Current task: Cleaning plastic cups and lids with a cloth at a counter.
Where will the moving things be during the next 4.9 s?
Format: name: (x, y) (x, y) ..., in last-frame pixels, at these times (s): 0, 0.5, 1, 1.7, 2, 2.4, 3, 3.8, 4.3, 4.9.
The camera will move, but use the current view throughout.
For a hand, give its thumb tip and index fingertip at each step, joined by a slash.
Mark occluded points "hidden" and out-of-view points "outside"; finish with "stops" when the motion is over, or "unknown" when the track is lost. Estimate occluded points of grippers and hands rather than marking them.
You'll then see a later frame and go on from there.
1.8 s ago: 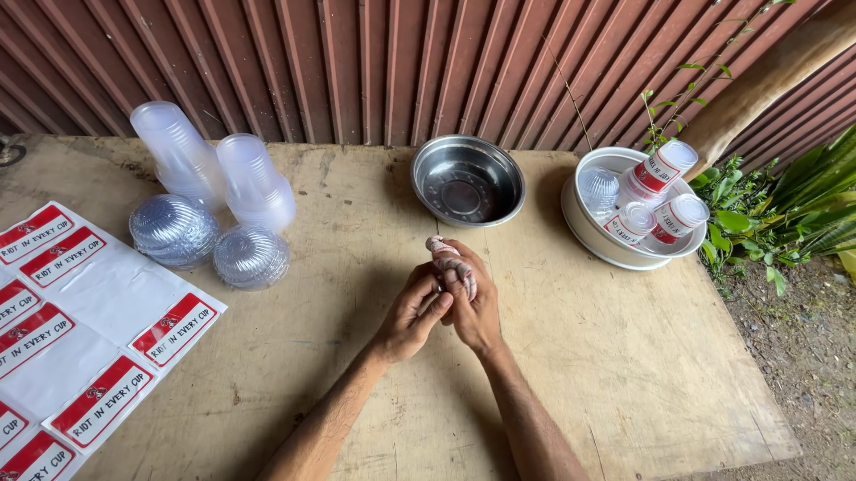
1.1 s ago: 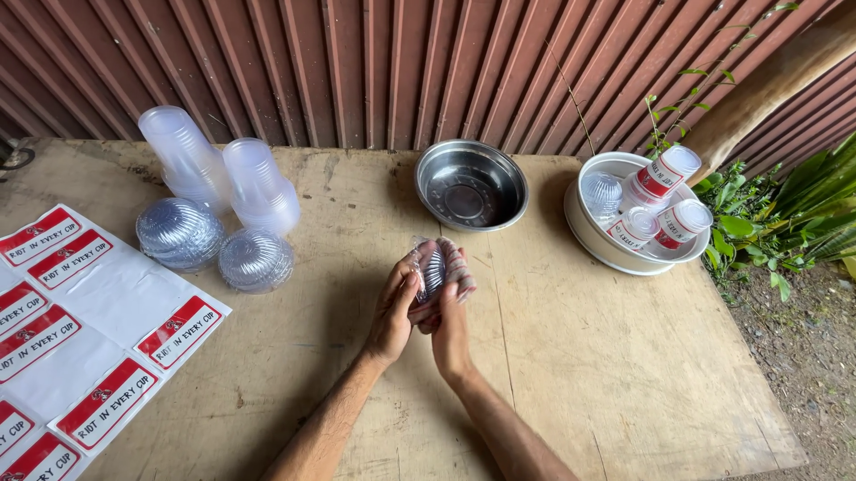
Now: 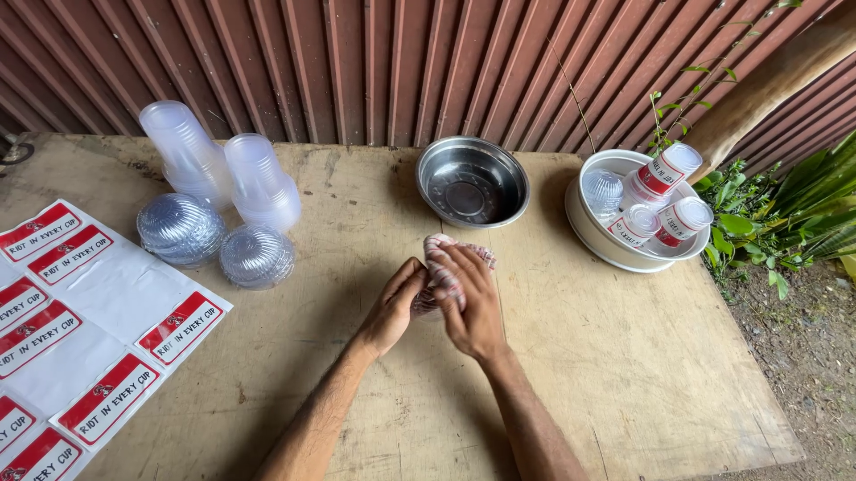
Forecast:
clear ribbed plastic dome lid: (428, 290) (440, 289) (417, 271) (425, 264) (421, 263) (414, 261) (432, 306) (392, 295) (409, 321) (428, 340)
red and white checked cloth: (452, 265) (463, 265) (447, 269) (455, 264) (466, 264) (445, 270) (450, 273) (440, 310) (437, 380) (437, 380)
left hand: (431, 268)/(434, 287) (426, 266)/(443, 278) (379, 261)/(404, 260) (414, 267)/(456, 258) (461, 297)/(466, 316) (391, 253)/(422, 232) (463, 347)/(452, 271) (351, 309)/(358, 266) (367, 329)/(373, 287) (415, 320)/(390, 271)
right hand: (438, 290)/(435, 253) (469, 271)/(448, 247) (427, 296)/(461, 253) (421, 296)/(425, 258) (451, 279)/(447, 247) (410, 307)/(409, 267) (448, 288)/(434, 256) (417, 314)/(417, 285) (482, 317)/(460, 276) (417, 374)/(418, 292)

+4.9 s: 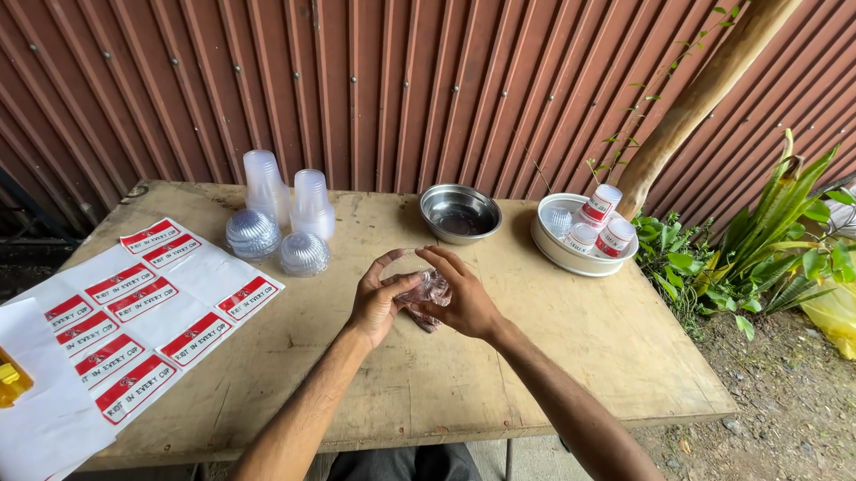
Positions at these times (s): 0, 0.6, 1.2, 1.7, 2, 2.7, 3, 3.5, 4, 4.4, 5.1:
clear ribbed plastic dome lid: (424, 290) (392, 269) (401, 202) (416, 182) (421, 195) (429, 212) (435, 203) (424, 206) (431, 218) (418, 209) (414, 195)
red and white checked cloth: (427, 307) (431, 296) (419, 200) (432, 185) (437, 193) (444, 200) (452, 202) (436, 198) (444, 205) (436, 196) (435, 206)
left hand: (416, 278)/(400, 253) (393, 263)/(382, 258) (410, 218)/(413, 204) (424, 193)/(427, 180) (441, 211)/(439, 190) (447, 240)/(445, 211) (445, 239)/(447, 203) (430, 208)/(438, 206) (423, 222)/(420, 234) (432, 214)/(431, 217) (398, 196)/(403, 205)
right hand: (416, 309)/(417, 248) (413, 327)/(417, 287) (409, 211)/(414, 183) (425, 192)/(432, 169) (430, 197)/(435, 176) (438, 204)/(439, 190) (458, 198)/(452, 187) (432, 202)/(430, 185) (454, 202)/(439, 194) (435, 204)/(433, 184) (426, 223)/(447, 202)

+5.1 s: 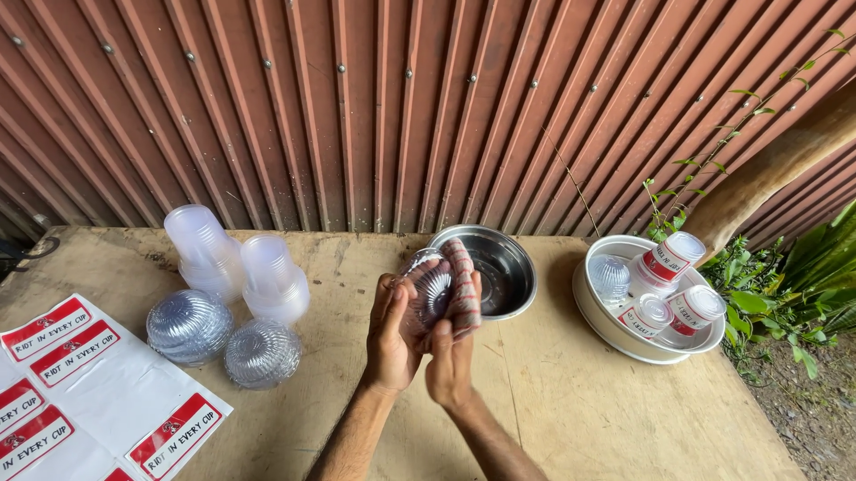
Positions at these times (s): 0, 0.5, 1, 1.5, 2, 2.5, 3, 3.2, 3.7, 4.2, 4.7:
clear ribbed plastic dome lid: (427, 286) (445, 305) (411, 280) (424, 274) (450, 289) (449, 293) (428, 278) (454, 302) (430, 303) stops
red and white checked cloth: (459, 289) (476, 276) (438, 288) (446, 282) (468, 278) (465, 280) (444, 283) (468, 281) (452, 282) (449, 282) (471, 288)
left hand: (402, 290)/(410, 301) (428, 294)/(421, 308) (396, 284)/(421, 263) (420, 295)/(449, 269) (466, 319)/(467, 271) (475, 329)/(475, 289) (424, 303)/(433, 277) (451, 320)/(462, 303) (448, 311)/(453, 298) (447, 310)/(450, 302) (417, 316)/(418, 311)
right hand: (447, 326)/(477, 280) (489, 295)/(483, 254) (428, 329)/(445, 286) (442, 319)/(453, 277) (469, 294)/(469, 259) (471, 292)/(463, 260) (442, 307)/(440, 267) (491, 284)/(461, 291) (457, 299)/(444, 268) (454, 305)/(443, 272) (489, 275)/(460, 281)

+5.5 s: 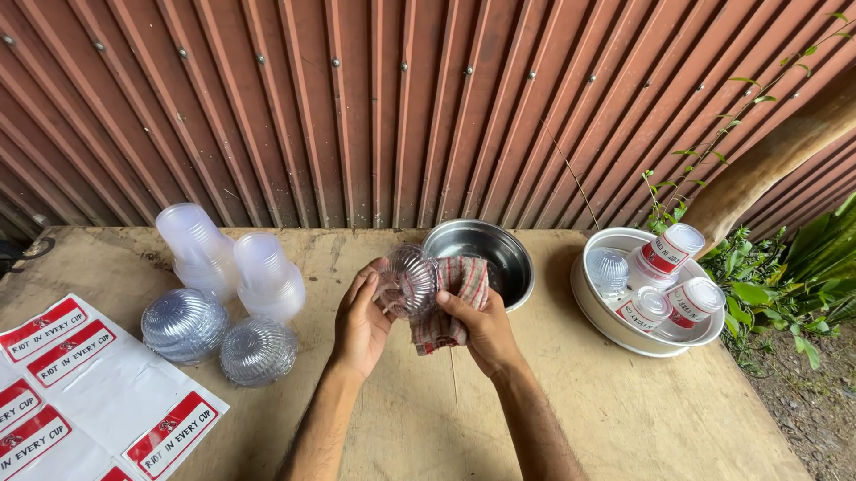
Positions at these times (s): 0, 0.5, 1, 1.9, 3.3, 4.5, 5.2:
clear ribbed plastic dome lid: (407, 282) (380, 305) (407, 297) (393, 294) (400, 303) (388, 295) (406, 314)
red and white checked cloth: (452, 301) (414, 314) (422, 317) (411, 315) (408, 339) (400, 331) (424, 340)
left hand: (375, 274)/(383, 261) (353, 272)/(390, 279) (391, 279)/(418, 265) (382, 277)/(401, 263) (373, 275)/(410, 271) (370, 282)/(389, 259) (396, 302)/(418, 282)
right hand: (428, 288)/(437, 289) (406, 297)/(412, 300) (395, 335)/(403, 330) (397, 328)/(386, 312) (388, 335)/(377, 327) (406, 335)/(386, 307) (410, 332)/(406, 317)

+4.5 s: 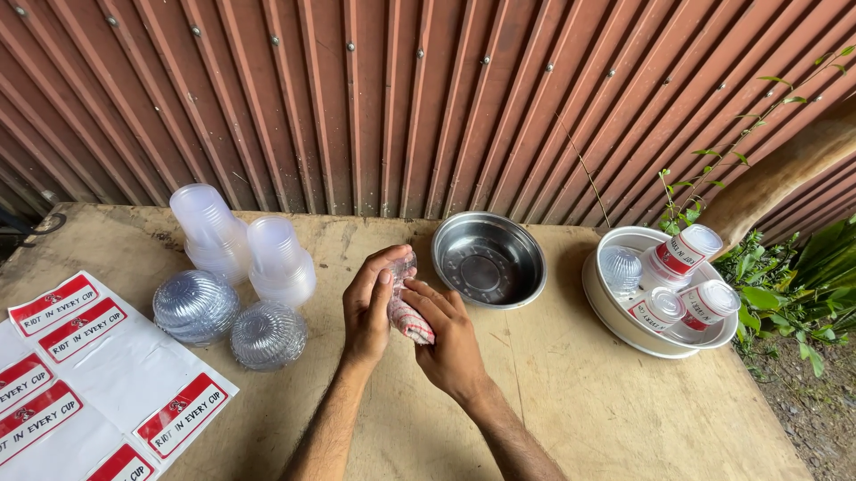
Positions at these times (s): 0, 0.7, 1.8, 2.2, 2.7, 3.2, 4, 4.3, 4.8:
clear ribbed plastic dome lid: (403, 283) (419, 303) (416, 304) (421, 295) (432, 316) (426, 312) (419, 294) (423, 298) (426, 324)
red and white checked cloth: (412, 321) (436, 331) (443, 311) (433, 318) (454, 303) (507, 282) (479, 292) (481, 290) (463, 297)
left hand: (385, 270)/(405, 247) (411, 291)/(432, 272) (422, 303)/(435, 268) (404, 272)/(436, 263) (423, 271)/(446, 271) (428, 290)/(431, 274) (426, 283)/(437, 276) (414, 278)/(425, 265) (423, 293)/(439, 287)
right hand: (418, 325)/(399, 295) (422, 322)/(419, 307) (437, 286)/(427, 292) (404, 330)/(405, 331) (444, 310)/(443, 308) (468, 282)/(485, 261) (437, 305)/(460, 319) (445, 291)/(464, 306) (444, 308)/(443, 278)

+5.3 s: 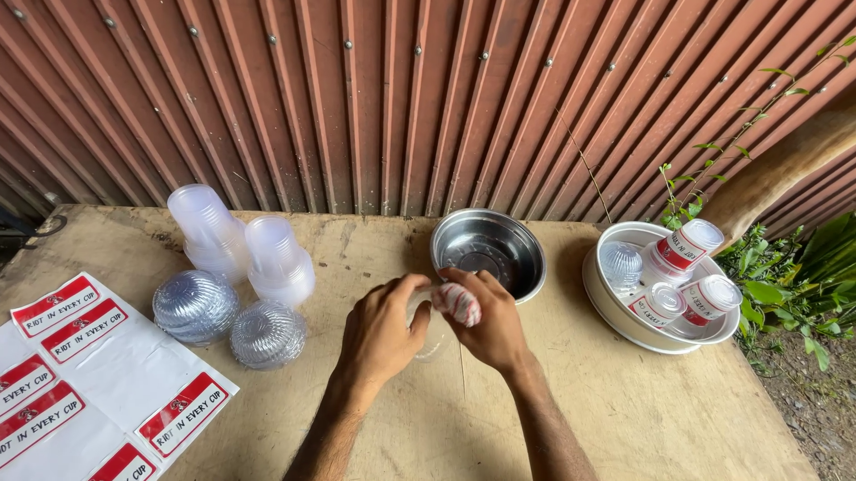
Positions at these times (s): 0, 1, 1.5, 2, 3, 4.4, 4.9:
clear ribbed plastic dome lid: (424, 322) (412, 315) (429, 306) (429, 305) (427, 296) (427, 301) (425, 294)
red and white checked cloth: (457, 303) (490, 287) (462, 291) (453, 304) (475, 289) (464, 297) (486, 287)
left hand: (422, 307)/(430, 287) (410, 282)/(415, 276) (426, 286)/(433, 281) (425, 296)/(437, 273) (421, 280)/(433, 272) stops
right hand: (441, 309)/(442, 275) (453, 288)/(460, 267) (441, 299)/(447, 284) (445, 305)/(445, 264) (445, 295)/(449, 278) (445, 300)/(455, 254) (441, 283)/(455, 278)

